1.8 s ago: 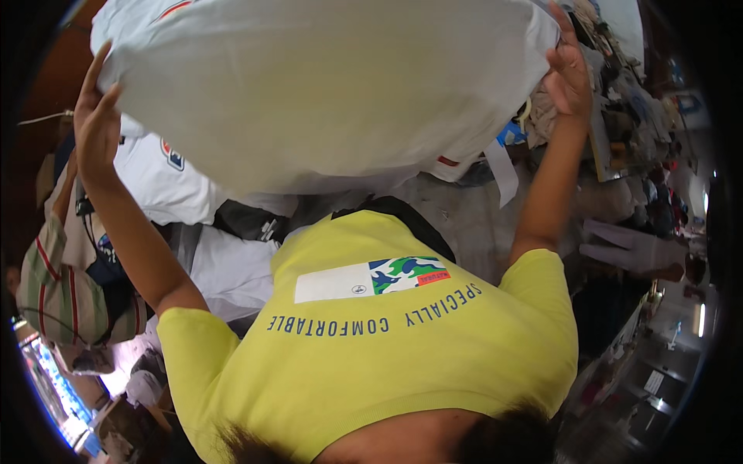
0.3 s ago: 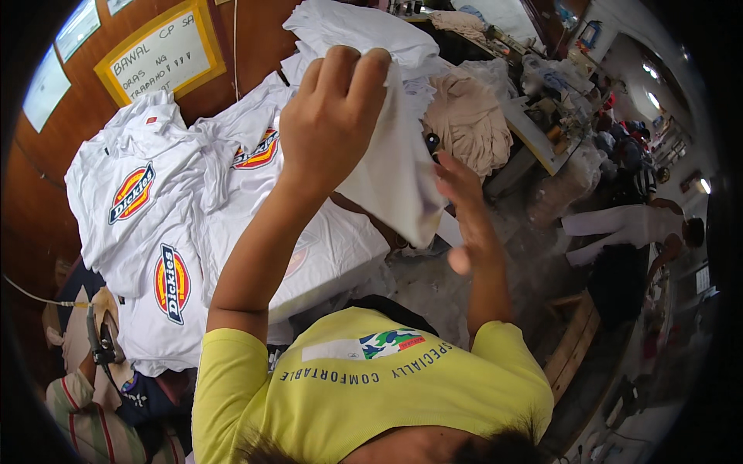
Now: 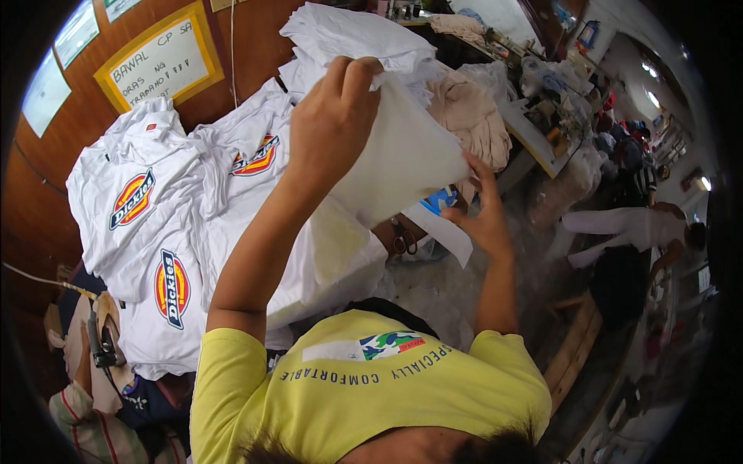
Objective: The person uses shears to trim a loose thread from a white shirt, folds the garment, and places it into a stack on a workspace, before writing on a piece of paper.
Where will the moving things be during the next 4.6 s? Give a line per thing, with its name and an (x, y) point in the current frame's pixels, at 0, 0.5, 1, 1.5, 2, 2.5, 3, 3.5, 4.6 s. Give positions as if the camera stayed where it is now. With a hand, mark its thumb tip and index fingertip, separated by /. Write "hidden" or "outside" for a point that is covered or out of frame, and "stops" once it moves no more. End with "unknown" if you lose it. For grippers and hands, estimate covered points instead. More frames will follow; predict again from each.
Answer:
white T-shirt: (401, 157) (434, 141) (527, 153) (363, 66) (348, 97) stops
white T-shirt with Dickies logo: (308, 261) (308, 261) (308, 261) (308, 261) (266, 251) (289, 288) (198, 276) (263, 238) (274, 229)
left hand: (368, 89)/(371, 69) (419, 63)/(415, 47) (500, 308)/(519, 306) (254, 284)/(248, 272) (214, 301)/(199, 295) (193, 339)/(192, 332) (110, 219)/(102, 209) (235, 319)/(220, 315) (287, 289)/(285, 284)
right hand: (443, 214)/(465, 157) (528, 137)/(546, 132) (455, 28)/(466, 14) (334, 51)/(344, 33) (354, 235)/(357, 223) (408, 208)/(409, 198) (358, 76)/(365, 70) (365, 232)/(359, 219) (367, 248)/(365, 228)

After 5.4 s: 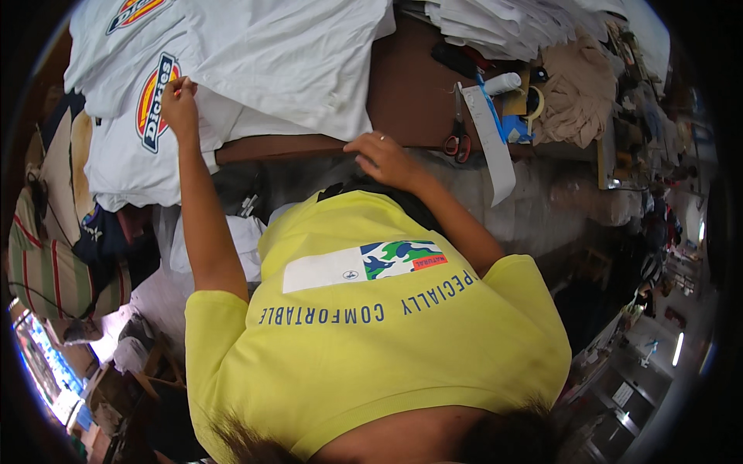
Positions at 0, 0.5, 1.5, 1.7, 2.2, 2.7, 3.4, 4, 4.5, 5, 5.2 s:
white T-shirt with Dickies logo: (296, 58) (291, 68) (287, 64) (282, 64) (287, 56) (290, 50) (289, 45) (281, 46) (275, 46) (272, 48) (270, 49)
dark-handled shears: (457, 128) (459, 124) (367, 110) (353, 114) (340, 114) (319, 108) (318, 105) (312, 101) (308, 100) (310, 103) (312, 88)
left hand: (190, 83)/(189, 80) (266, 119)/(269, 120) (260, 92)/(258, 99) (283, 108)/(283, 108) (295, 110)/(290, 102) (296, 112)/(291, 102) (291, 106)/(283, 97) (285, 101)/(279, 93) (286, 101)/(278, 93) (288, 104)/(281, 95) (295, 106)/(287, 95)
right hand: (369, 153)/(362, 142) (453, 141)/(465, 128) (387, 133)/(383, 106) (372, 137)/(366, 114) (357, 141)/(356, 112) (339, 139)/(338, 103) (338, 134)/(334, 99) (336, 126)/(331, 96) (328, 128)/(327, 95) (326, 131)/(331, 102) (319, 124)/(331, 87)

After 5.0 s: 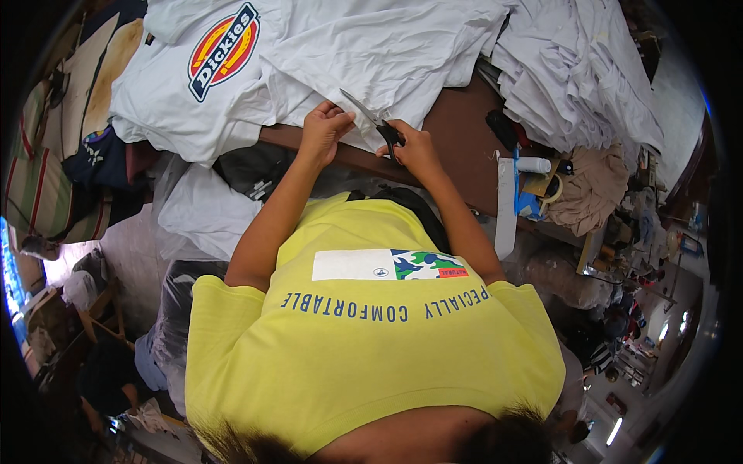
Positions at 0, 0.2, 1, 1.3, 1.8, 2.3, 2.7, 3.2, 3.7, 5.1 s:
white T-shirt with Dickies logo: (371, 58) (370, 58) (384, 91) (382, 79) (375, 76) (379, 76) (369, 80) (371, 76) (363, 61) (367, 65)
dark-handled shears: (380, 124) (390, 111) (516, 186) (517, 161) (448, 134) (432, 122) (430, 121) (381, 104) hidden (425, 166)
left hand: (352, 113)/(346, 100) (358, 118)/(352, 104) (259, 145)/(259, 133) (272, 107)/(259, 109) (313, 122)/(315, 110) (297, 144)/(293, 114) (249, 131)/(251, 99) (240, 123)/(253, 115) (361, 172)/(354, 161) (394, 128)/(390, 127)
right hand: (376, 153)/(388, 126) (373, 144)/(396, 114) (499, 192)/(513, 184) (501, 159)/(514, 156) (438, 141)/(452, 127) (428, 140)/(439, 126) (430, 139)/(438, 122) (396, 123)/(397, 107) (457, 24)/(465, 11) (412, 184)/(431, 165)

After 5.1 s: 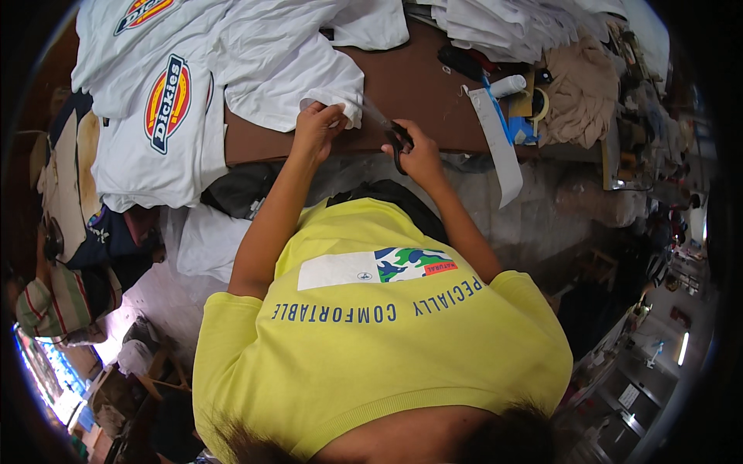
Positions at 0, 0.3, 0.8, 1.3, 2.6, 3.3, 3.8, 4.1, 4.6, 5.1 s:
dark-handled shears: (389, 128) (372, 105) (365, 132) (381, 137) (376, 131) (378, 129) (377, 129) (376, 127) (369, 125) (367, 124)
left hand: (341, 104)/(339, 104) (343, 104)/(344, 102) (341, 117)/(340, 119) (339, 124)/(340, 116) (345, 126)/(332, 103) (345, 125)/(333, 105) (340, 120)/(326, 107) (342, 123)/(330, 104) (337, 121)/(324, 101) (334, 121)/(321, 101)
right hand: (383, 150)/(396, 124) (356, 131)/(371, 102) (366, 156)/(373, 131) (385, 158)/(392, 130) (376, 167)/(389, 129) (377, 165)/(389, 126) (380, 163)/(390, 127) (376, 160)/(387, 125) (372, 158)/(383, 122) (369, 157)/(380, 120)

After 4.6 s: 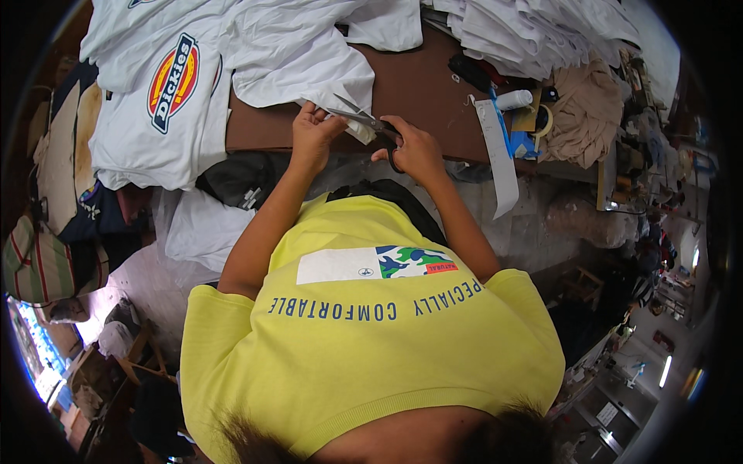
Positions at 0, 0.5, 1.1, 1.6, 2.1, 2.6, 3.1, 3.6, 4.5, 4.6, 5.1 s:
white T-shirt with Dickies logo: (302, 49) (301, 49) (305, 53) (309, 59) (341, 63) (336, 57) (343, 60) (341, 65) (344, 57) stops
dark-handled shears: (375, 124) (373, 124) (390, 123) (421, 157) (468, 175) (373, 116) (405, 135) (476, 128) (473, 140) stops
left hand: (344, 117)/(332, 96) (340, 116)/(330, 95) (348, 123)/(339, 100) (312, 97)/(312, 93) (276, 98)/(275, 86) (344, 130)/(327, 94) (324, 108)/(299, 74) (339, 120)/(303, 78) (352, 117)/(335, 86) (363, 115)/(360, 96) (365, 115)/(362, 117)
right hand: (374, 157)/(389, 123) (372, 156)/(386, 121) (372, 155)/(394, 123) (398, 161)/(412, 139) (447, 181)/(463, 169) (348, 132)/(362, 109) (381, 149)/(396, 129) (476, 153)/(481, 133) (395, 129)/(391, 121) (397, 125)/(389, 124) (416, 128)/(400, 131)

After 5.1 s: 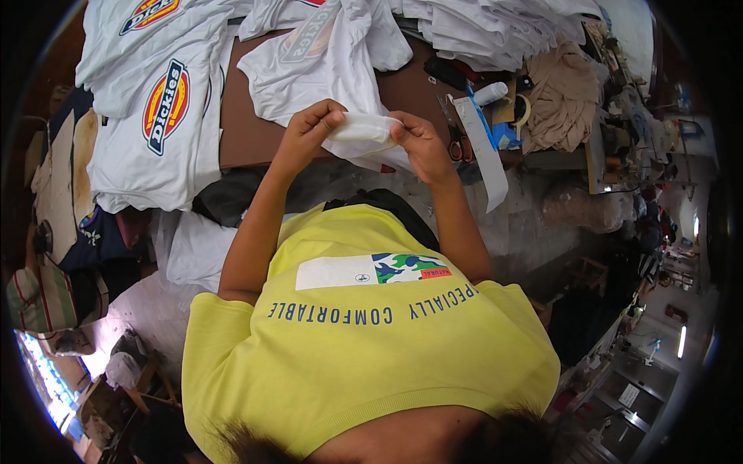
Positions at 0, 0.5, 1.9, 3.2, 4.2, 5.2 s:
white T-shirt with Dickies logo: (325, 67) (337, 71) (336, 120) (286, 84) (288, 52) hidden
left hand: (346, 119)/(344, 122) (359, 94)/(352, 85) (293, 112)/(295, 104) outside (251, 122)/(237, 86) unknown
right hand: (394, 125)/(380, 131) (471, 117)/(470, 106) (459, 115)/(463, 103) outside (267, 95)/(260, 79) unknown

